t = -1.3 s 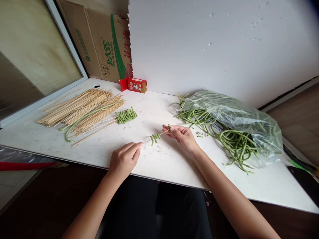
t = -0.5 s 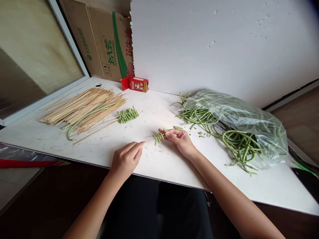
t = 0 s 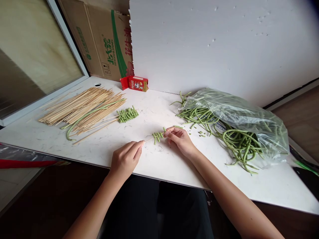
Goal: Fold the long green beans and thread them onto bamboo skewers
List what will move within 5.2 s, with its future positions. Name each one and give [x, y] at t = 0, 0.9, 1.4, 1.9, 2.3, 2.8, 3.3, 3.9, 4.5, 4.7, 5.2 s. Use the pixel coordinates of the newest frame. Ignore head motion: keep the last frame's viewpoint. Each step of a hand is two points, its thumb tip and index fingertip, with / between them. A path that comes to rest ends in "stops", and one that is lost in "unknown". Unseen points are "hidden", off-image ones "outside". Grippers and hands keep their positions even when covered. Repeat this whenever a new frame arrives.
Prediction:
right hand: [166, 132]/[165, 135] [166, 132]/[164, 137] [180, 128]/[179, 127] [179, 131]/[178, 131] [177, 130]/[177, 130] [179, 128]/[178, 125] [178, 127]/[175, 126] [178, 127]/[176, 129] stops

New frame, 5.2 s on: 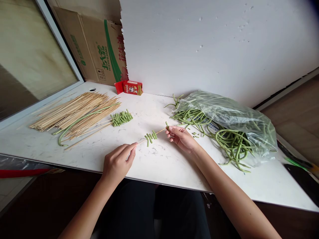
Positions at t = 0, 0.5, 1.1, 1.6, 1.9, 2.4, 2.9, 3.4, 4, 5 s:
short green bean piece: [167, 125] [167, 125] [167, 126] [166, 127] [166, 127] [166, 127] [166, 127] [166, 128] [167, 130] [161, 134]
right hand: [170, 128]/[168, 131] [170, 128]/[168, 131] [168, 130]/[168, 131] [167, 130]/[167, 131] [167, 131]/[167, 131] [167, 131]/[167, 132] [166, 131]/[166, 133] [166, 132]/[166, 133] [170, 129]/[167, 131] [162, 137]/[162, 136]

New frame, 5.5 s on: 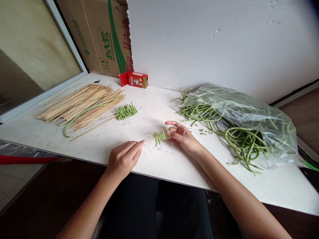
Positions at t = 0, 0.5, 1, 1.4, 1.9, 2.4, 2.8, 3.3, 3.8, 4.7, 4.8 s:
right hand: [168, 133]/[166, 124] [167, 134]/[165, 125] [175, 125]/[168, 123] [188, 115]/[187, 118] [183, 126]/[179, 123] [179, 122]/[178, 123] [177, 124]/[174, 125] [177, 125]/[173, 126] stops

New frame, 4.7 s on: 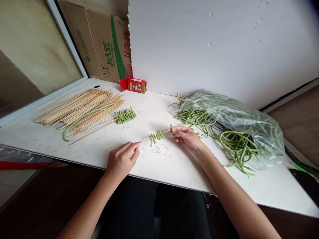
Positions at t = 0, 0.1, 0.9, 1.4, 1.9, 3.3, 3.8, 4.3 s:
short green bean piece: [171, 127] [171, 128] [170, 128] [169, 129] [169, 129] [165, 135] [165, 134] [163, 132]
right hand: [173, 130]/[172, 131] [173, 130]/[171, 131] [171, 131]/[170, 132] [171, 131]/[169, 132] [171, 132]/[169, 133] [166, 136]/[167, 140] [180, 122]/[178, 127] [175, 132]/[174, 131]

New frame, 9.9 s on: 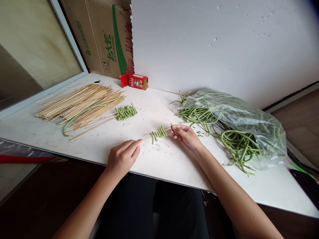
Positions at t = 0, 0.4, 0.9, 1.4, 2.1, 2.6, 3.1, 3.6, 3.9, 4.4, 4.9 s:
short green bean piece: [171, 126] [172, 126] [171, 126] [171, 127] [171, 126] [171, 127] [171, 126] [172, 126] [172, 125] [167, 131] [168, 132]
right hand: [174, 127]/[172, 130] [173, 127]/[172, 130] [172, 127]/[170, 130] [172, 128]/[170, 129] [173, 127]/[171, 129] [172, 128]/[172, 130] [173, 126]/[172, 128] [173, 126]/[172, 130] [174, 126]/[172, 129] [168, 130]/[168, 133] [168, 131]/[172, 137]

